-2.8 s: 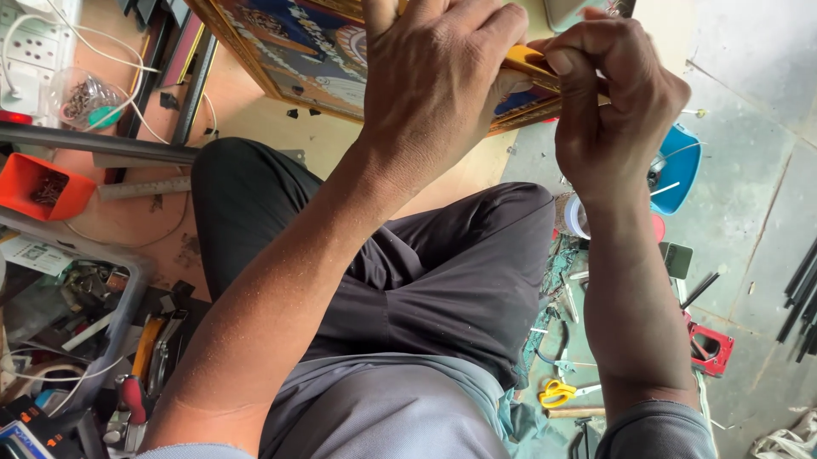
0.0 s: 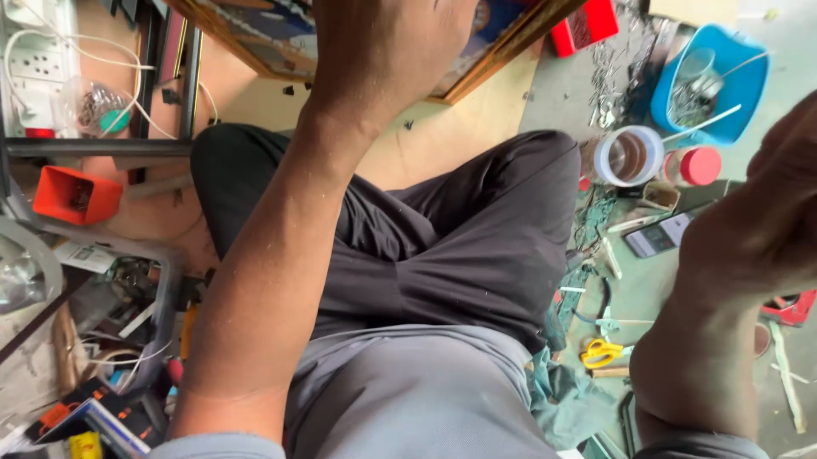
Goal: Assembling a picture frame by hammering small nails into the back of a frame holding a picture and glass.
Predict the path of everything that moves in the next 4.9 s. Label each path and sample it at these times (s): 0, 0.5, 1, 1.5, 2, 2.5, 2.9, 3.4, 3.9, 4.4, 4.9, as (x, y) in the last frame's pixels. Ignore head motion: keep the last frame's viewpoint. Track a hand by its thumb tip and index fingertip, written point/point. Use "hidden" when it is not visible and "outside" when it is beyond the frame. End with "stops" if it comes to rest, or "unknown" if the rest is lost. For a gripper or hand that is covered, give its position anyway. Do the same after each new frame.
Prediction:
gold-framed portrait picture: hidden hidden hidden (322, 20) outside (322, 10) (322, 26) (384, 44) (363, 44) (379, 42) (382, 50)
wooden-handled hammer: hidden (671, 27) (605, 16) outside outside outside outside (583, 250) (584, 268) stops
right hand: (758, 137)/(742, 138) (756, 79)/(748, 85) (685, 101)/(703, 66) (660, 107)/(697, 41) (724, 108)/(728, 57) (717, 92)/(706, 6) (681, 68)/outside (574, 278)/(588, 268) (597, 109)/(611, 103) (586, 101)/(587, 96) (650, 75)/(647, 76)

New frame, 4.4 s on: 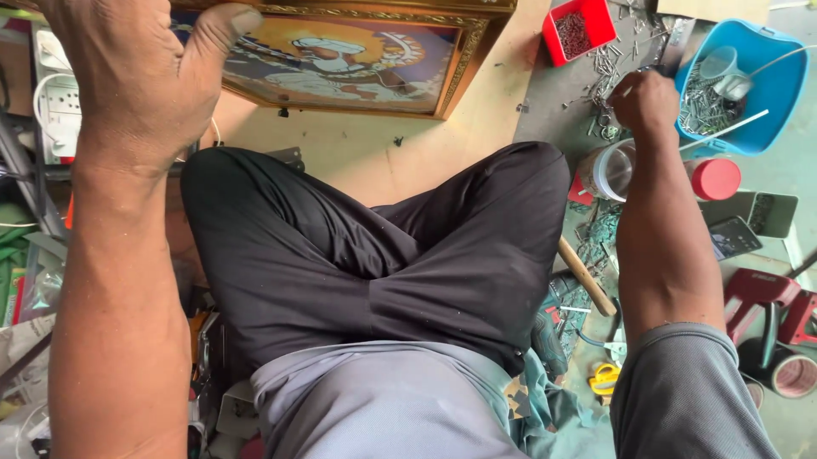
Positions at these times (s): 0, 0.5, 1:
gold-framed portrait picture: (334, 54) (343, 60) (330, 77)
left hand: (226, 43)/(211, 15) (230, 14)/(222, 19) (328, 27)/(297, 5)
right hand: (613, 99)/(615, 94) (682, 71)/(678, 73) outside

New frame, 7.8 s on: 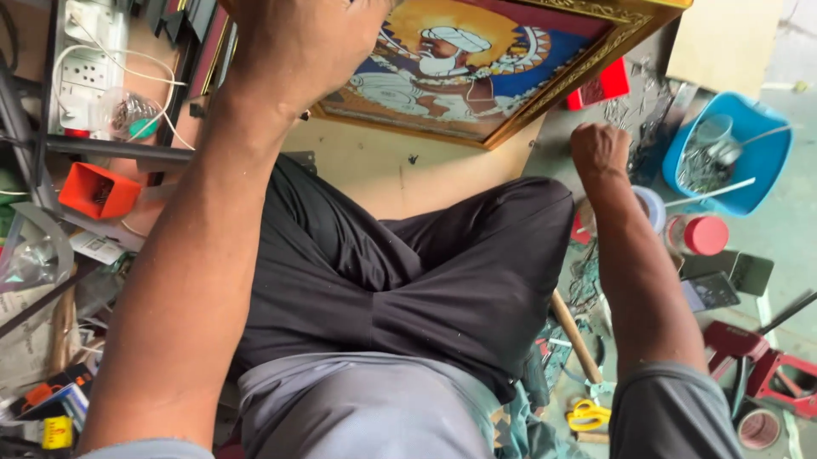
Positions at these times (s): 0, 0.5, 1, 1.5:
gold-framed portrait picture: hidden hidden (434, 67) (358, 71)
right hand: (584, 136)/(586, 141) (599, 143)/(608, 136) (702, 80)/(707, 65) outside

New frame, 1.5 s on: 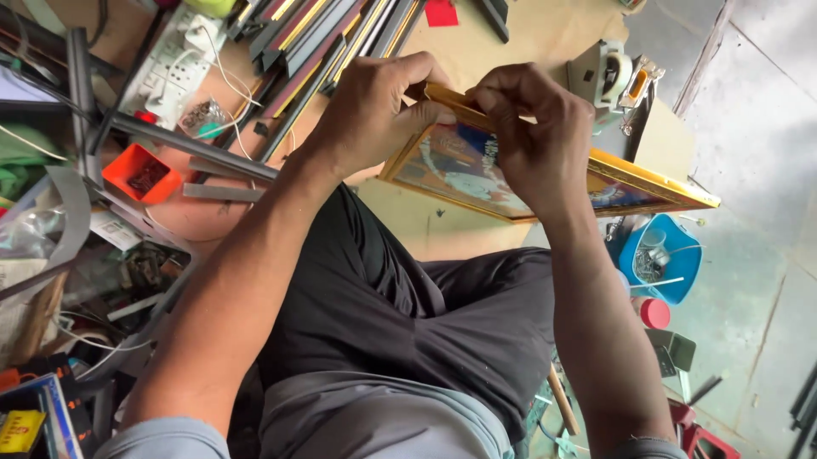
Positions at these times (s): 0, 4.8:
wooden-handled hammer: (562, 398) (540, 127)
right hand: (487, 89)/(488, 89) (579, 164)/(574, 127)

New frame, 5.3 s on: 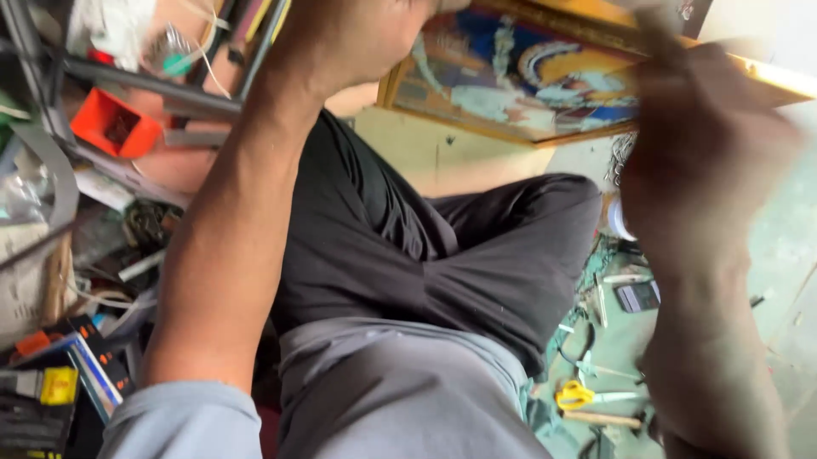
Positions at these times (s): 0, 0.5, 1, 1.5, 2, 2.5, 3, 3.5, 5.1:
gold-framed portrait picture: hidden (544, 83) (569, 99) (586, 22) (547, 47) (501, 101) (481, 104) (494, 85) (468, 127)
wooden-handled hammer: (664, 45) (586, 21) (668, 166) (569, 288) hidden hidden hidden (558, 328) (558, 328)
right hand: (638, 102)/(621, 36) (633, 90)/(648, 20) (653, 208)/(679, 192) (565, 295)/(578, 291) (612, 220)/(633, 207) (569, 163)/(578, 150) (550, 159)/(561, 144) (594, 177)/(613, 172) (631, 162)/(628, 153)

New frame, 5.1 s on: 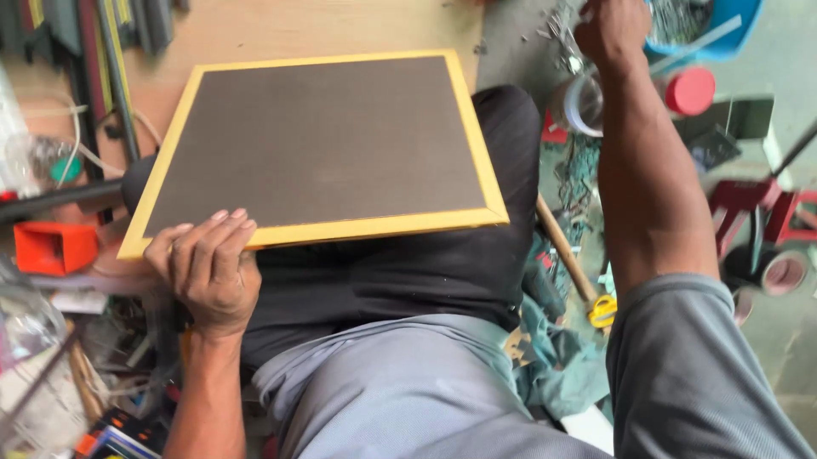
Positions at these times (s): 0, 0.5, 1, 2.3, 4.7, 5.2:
gold-framed portrait picture: (319, 150) (315, 143) (360, 111) (248, 145) hidden (179, 154)
wooden-handled hammer: (564, 251) (564, 251) (564, 251) hidden (254, 55) (196, 109)
left hand: (245, 226)/(250, 229) (209, 224)/(219, 220) (206, 171)/(212, 148) (139, 138)/(99, 132) unknown

